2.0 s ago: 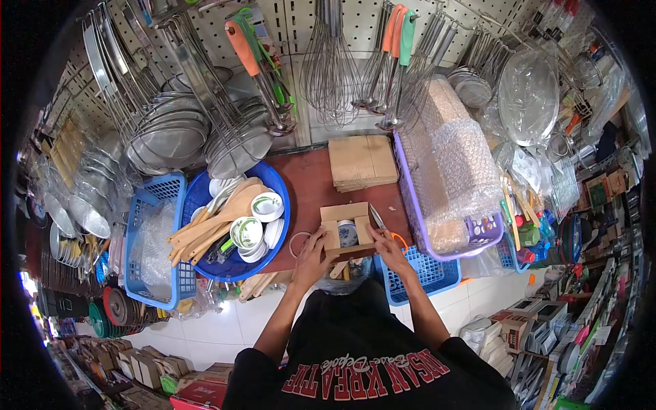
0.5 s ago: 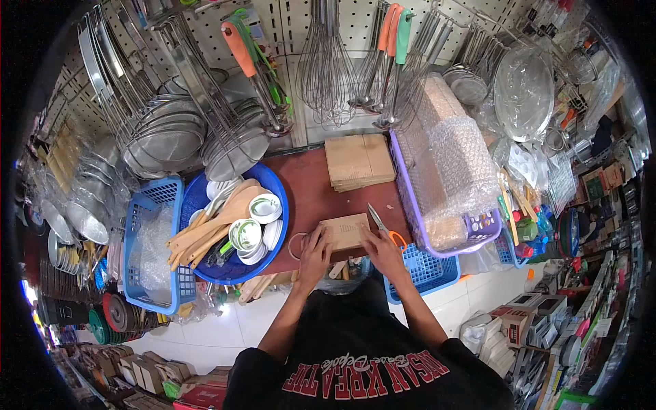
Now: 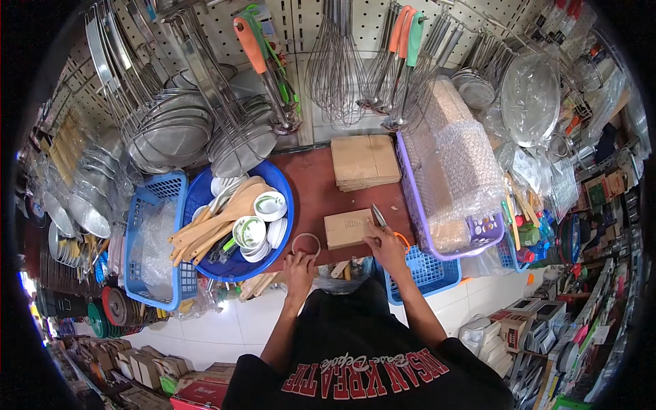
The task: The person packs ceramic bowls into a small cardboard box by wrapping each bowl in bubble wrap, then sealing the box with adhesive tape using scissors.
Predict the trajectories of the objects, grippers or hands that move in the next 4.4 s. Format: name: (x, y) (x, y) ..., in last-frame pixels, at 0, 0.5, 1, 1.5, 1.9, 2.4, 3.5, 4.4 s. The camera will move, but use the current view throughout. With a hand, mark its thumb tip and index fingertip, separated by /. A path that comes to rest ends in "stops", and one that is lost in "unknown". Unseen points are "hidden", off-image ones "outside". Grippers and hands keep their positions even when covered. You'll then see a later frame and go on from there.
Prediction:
roll of clear tape: (305, 246) (318, 245) (339, 246) (362, 253) (363, 251) (362, 251) (355, 252) (350, 258)
left hand: (314, 262)/(311, 257) (324, 261)/(320, 255) (345, 268)/(341, 260) (369, 282)/(367, 268) (373, 279)/(374, 267) (375, 278)/(373, 269) (366, 274)/(364, 270) (363, 281)/(362, 273)
right hand: (368, 240)/(370, 224) (366, 242)/(377, 218) (370, 237)/(378, 217) (375, 268)/(369, 247) (374, 274)/(369, 256) (376, 273)/(370, 260) (368, 272)/(361, 261) (372, 265)/(375, 260)

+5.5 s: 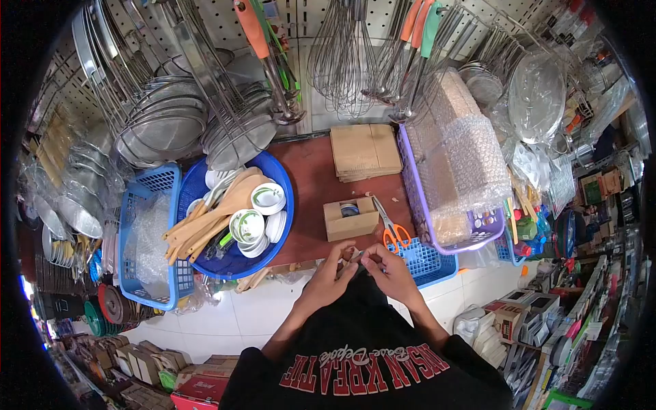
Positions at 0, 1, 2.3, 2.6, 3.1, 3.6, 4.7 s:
roll of clear tape: (350, 260) (351, 262) (324, 260) (324, 261) (327, 263) (331, 267) (301, 236)
orange-handled scissors: (391, 225) (391, 225) (380, 273) (375, 276) (369, 274) (371, 272) (389, 225)
left hand: (353, 266)/(352, 245) (356, 262)/(356, 250) (309, 248)/(318, 249) (313, 250)/(320, 251) (323, 254)/(329, 253) (329, 254)/(332, 250) (335, 263)/(318, 231)
right hand: (364, 261)/(364, 260) (367, 264)/(365, 257) (393, 291)/(393, 263) (387, 287)/(383, 263) (380, 285)/(375, 262) (383, 286)/(378, 265) (394, 238)/(397, 225)

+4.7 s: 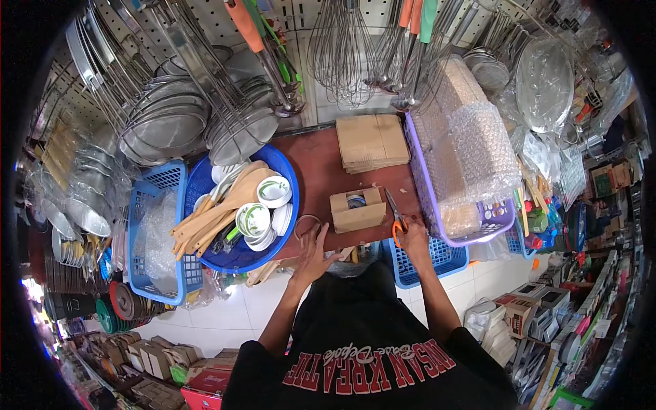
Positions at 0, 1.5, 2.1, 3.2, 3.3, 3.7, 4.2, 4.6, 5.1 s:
left hand: (341, 256)/(324, 223) (365, 254)/(343, 216) (339, 219)/(334, 204) (340, 229)/(334, 212) (340, 229)/(335, 213) (340, 229)/(337, 215) (341, 231)/(342, 221) stops
right hand: (402, 230)/(405, 217) (387, 252)/(388, 248) (394, 249)/(396, 245) (345, 211)/(346, 206) (345, 211)/(347, 206) (345, 210)/(346, 205) (344, 211)/(346, 206) (345, 211)/(347, 206) (345, 210)/(349, 199)

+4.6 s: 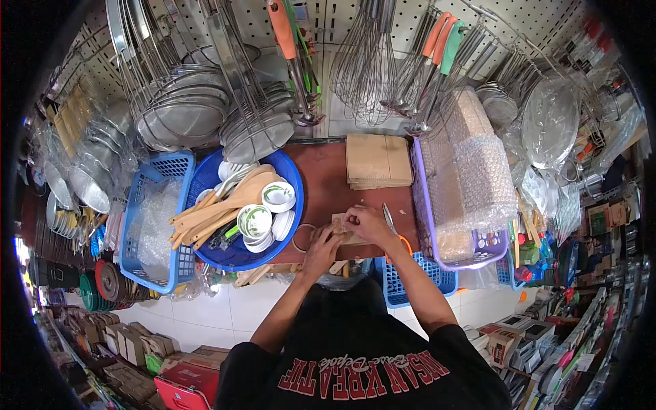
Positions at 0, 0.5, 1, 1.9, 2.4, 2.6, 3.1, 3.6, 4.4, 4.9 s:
left hand: (339, 243)/(340, 237) (340, 242)/(344, 235) (340, 241)/(346, 233) (341, 242)/(343, 234) (343, 242)/(344, 233) (343, 241)/(344, 235) (342, 240)/(345, 235) (339, 241)/(344, 236) (335, 239)/(340, 235) (332, 271)/(323, 265)
right hand: (345, 225)/(348, 220) (345, 224)/(351, 213) (343, 222)/(348, 210) (345, 223)/(348, 211) (346, 220)/(350, 214) (342, 220)/(348, 208) (344, 225)/(346, 212) (343, 226)/(346, 213) (340, 230)/(335, 214) (339, 217)/(346, 204)

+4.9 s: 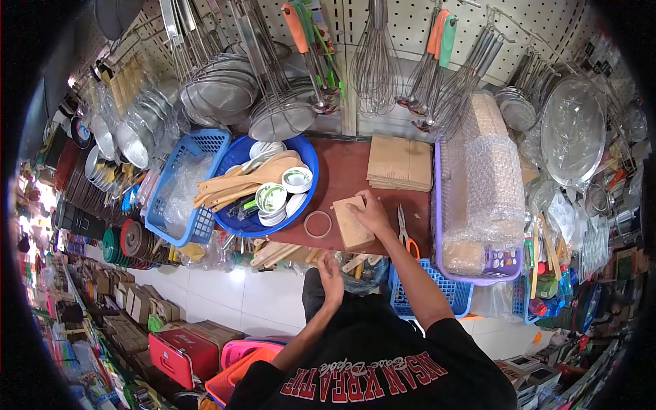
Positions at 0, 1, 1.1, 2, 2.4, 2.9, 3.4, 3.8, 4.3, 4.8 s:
small cardboard box: (355, 222) (354, 222) (354, 222) (354, 221) (358, 225) (365, 245) (341, 287) (290, 283) (218, 250) (196, 230)
sheet of bubble wrap: (184, 191) (184, 191) (184, 191) (184, 191) (184, 191) (184, 191) (184, 191) (184, 191) (184, 191) (198, 195)
left hand: (334, 258)/(328, 252) (355, 261)/(359, 264) (344, 260)/(347, 264) (331, 249)/(335, 256) (338, 260)/(346, 264) (360, 257)/(357, 255) (327, 291)/(319, 280) (271, 288)/(262, 269) (173, 253)/(170, 241) (168, 192)/(168, 186)
right hand: (349, 206)/(359, 196) (351, 205)/(361, 196) (350, 205)/(361, 196) (351, 205)/(362, 197) (358, 208)/(367, 201) (378, 234)/(384, 228) (354, 284)/(357, 257) (300, 279)/(304, 255) (222, 243)/(229, 225) (195, 227)/(212, 208)

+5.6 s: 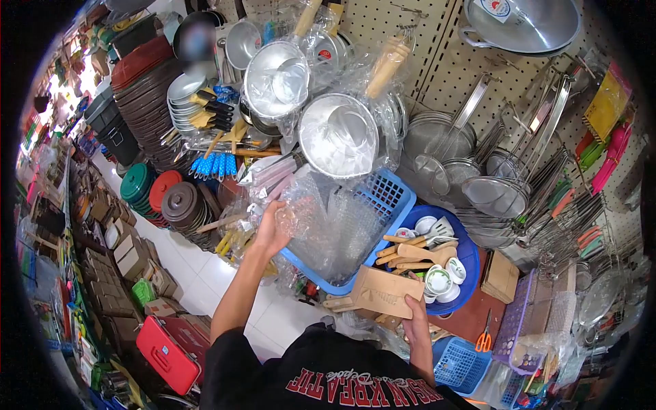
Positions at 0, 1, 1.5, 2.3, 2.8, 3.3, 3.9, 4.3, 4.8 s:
small cardboard box: (387, 293) (430, 318) (456, 349) (508, 376) (501, 346) (494, 346) (494, 340) (491, 331) (486, 327)
sheet of bubble wrap: (320, 223) (333, 275) (376, 318) (468, 336) (474, 312) (468, 311) (473, 310) (458, 288) (468, 289)
left hand: (280, 202)/(304, 199) (342, 330)/(348, 313) (403, 375)/(408, 363) (477, 346)/(478, 343) (485, 307)/(484, 309) (473, 301)/(472, 298) (491, 288)/(487, 285) (469, 266)/(455, 261) (474, 310)/(481, 294)
right hand: (406, 297)/(410, 275) (459, 320)/(447, 296) (484, 341)/(469, 316) (525, 379)/(518, 352) (509, 353)/(514, 333) (501, 353)/(507, 335) (500, 346)/(507, 329) (499, 336)/(502, 323) (495, 333)/(497, 322)

